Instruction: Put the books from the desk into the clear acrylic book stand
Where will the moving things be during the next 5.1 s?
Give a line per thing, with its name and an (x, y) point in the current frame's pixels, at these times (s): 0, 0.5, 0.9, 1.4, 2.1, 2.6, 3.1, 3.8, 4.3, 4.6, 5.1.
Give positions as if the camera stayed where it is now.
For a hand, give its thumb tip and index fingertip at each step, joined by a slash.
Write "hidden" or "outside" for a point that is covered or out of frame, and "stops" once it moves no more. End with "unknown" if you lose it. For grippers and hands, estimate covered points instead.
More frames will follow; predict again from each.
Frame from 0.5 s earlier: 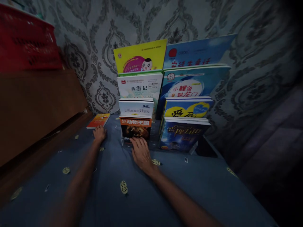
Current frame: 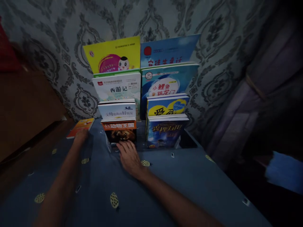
orange and yellow paperback book: (81, 129) (81, 129) (77, 141) (77, 173) (92, 186) (121, 198) (156, 214) (175, 221) (176, 217) (178, 218) (207, 224)
right hand: (121, 152)/(115, 144) (122, 152)/(115, 144) (121, 152)/(114, 144) (121, 152)/(114, 145) (116, 173)/(111, 168) (134, 198)/(128, 196) (153, 210)/(143, 202) (165, 196)/(160, 184) (148, 191)/(140, 180) (148, 190)/(141, 180) (169, 192)/(160, 182)

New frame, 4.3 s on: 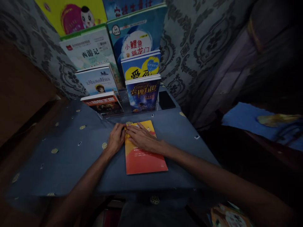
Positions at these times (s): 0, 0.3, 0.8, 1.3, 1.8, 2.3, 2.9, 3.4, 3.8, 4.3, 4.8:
orange and yellow paperback book: (143, 146) (143, 147) (160, 148) (167, 142) (167, 147) (167, 147) (169, 146) (170, 149) (170, 152) (165, 144) (162, 138)
left hand: (124, 130)/(128, 127) (123, 130)/(128, 126) (136, 129)/(140, 126) (146, 135)/(151, 125) (147, 130)/(150, 128) (147, 131)/(150, 129) (159, 130)/(157, 127) (158, 132)/(162, 126) (160, 133)/(164, 126) (155, 128)/(160, 121) (152, 123)/(156, 117)
right hand: (129, 138)/(124, 133) (128, 137)/(125, 133) (143, 136)/(138, 132) (153, 139)/(145, 130) (151, 138)/(146, 128) (169, 134)/(166, 124) (170, 134)/(166, 123) (182, 149)/(173, 135) (196, 182)/(185, 162) (189, 173)/(181, 156) (183, 162)/(175, 149)

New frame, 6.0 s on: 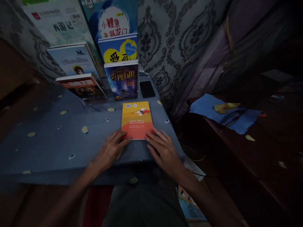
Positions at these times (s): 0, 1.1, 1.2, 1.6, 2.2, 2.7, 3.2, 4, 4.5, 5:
orange and yellow paperback book: (137, 120) (137, 121) (137, 120) (137, 121) (137, 121) (137, 120) (136, 103) (136, 129) stops
left hand: (123, 144)/(133, 139) (119, 139)/(125, 134) (121, 134)/(125, 129) (126, 116)/(128, 112) (122, 108)/(117, 102) (127, 115)/(124, 109) (125, 102)/(121, 90) (119, 136)/(131, 131) (125, 122)/(127, 116) (126, 122)/(129, 116)
right hand: (148, 146)/(140, 137) (156, 143)/(149, 138) (154, 138)/(147, 133) (144, 113)/(141, 107) (143, 108)/(141, 103) (142, 109)/(145, 100) (147, 103)/(147, 96) (155, 132)/(141, 128) (133, 117)/(131, 110) (143, 108)/(137, 105)

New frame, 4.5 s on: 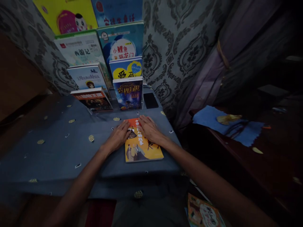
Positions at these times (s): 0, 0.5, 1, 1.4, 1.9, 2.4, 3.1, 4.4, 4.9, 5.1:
left hand: (131, 132)/(132, 126) (131, 132)/(134, 126) (155, 160)/(167, 158) (150, 160)/(163, 159) (141, 145)/(146, 143) (125, 129)/(122, 125) unknown
right hand: (138, 127)/(136, 120) (147, 118)/(142, 115) (146, 119)/(141, 116) (143, 125)/(141, 119) (148, 145)/(145, 134) (148, 146)/(146, 134) (147, 146)/(147, 132) (146, 121)/(142, 116) (147, 121)/(144, 116) (148, 125)/(145, 118)

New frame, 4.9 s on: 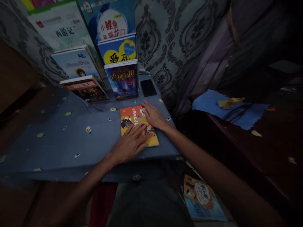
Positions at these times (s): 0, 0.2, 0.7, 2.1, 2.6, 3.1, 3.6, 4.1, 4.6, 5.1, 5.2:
orange and yellow paperback book: (138, 126) (138, 127) (132, 127) (127, 123) (128, 126) (130, 126) (127, 108) (126, 112) (128, 115) (127, 116) (125, 115)
left hand: (147, 143)/(152, 134) (136, 134)/(135, 123) (123, 126)/(126, 117) (138, 131)/(133, 129) (120, 118)/(118, 112) (121, 113)/(119, 114) (103, 97)/(118, 98) (101, 104)/(114, 101) (119, 120)/(121, 118) (114, 123)/(113, 114) (109, 117)/(110, 109)
right hand: (144, 110)/(141, 104) (145, 113)/(142, 106) (149, 121)/(143, 114) (147, 111)/(144, 105) (137, 128)/(138, 115) unknown

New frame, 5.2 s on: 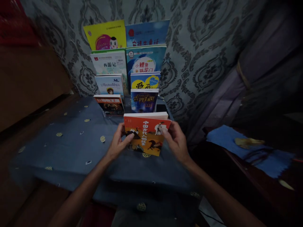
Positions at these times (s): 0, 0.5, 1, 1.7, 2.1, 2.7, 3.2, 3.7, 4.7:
orange and yellow paperback book: (145, 134) (140, 128) (140, 139) (140, 149) (140, 149) (140, 148) (138, 153) (132, 159) (125, 138)
left hand: (133, 133)/(132, 125) (134, 135)/(134, 128) (129, 140)/(135, 136) (123, 151)/(136, 145) (127, 148)/(134, 141) (154, 176)/(162, 161) (133, 191)/(142, 161) (119, 173)/(125, 154) (117, 130)/(120, 125)
right hand: (161, 129)/(161, 121) (157, 106)/(154, 111) (156, 138)/(149, 135) (142, 152)/(136, 147) (141, 131)/(137, 126) (142, 131)/(138, 126) (143, 135)/(138, 130) (151, 157)/(143, 146) (136, 140)/(132, 130)

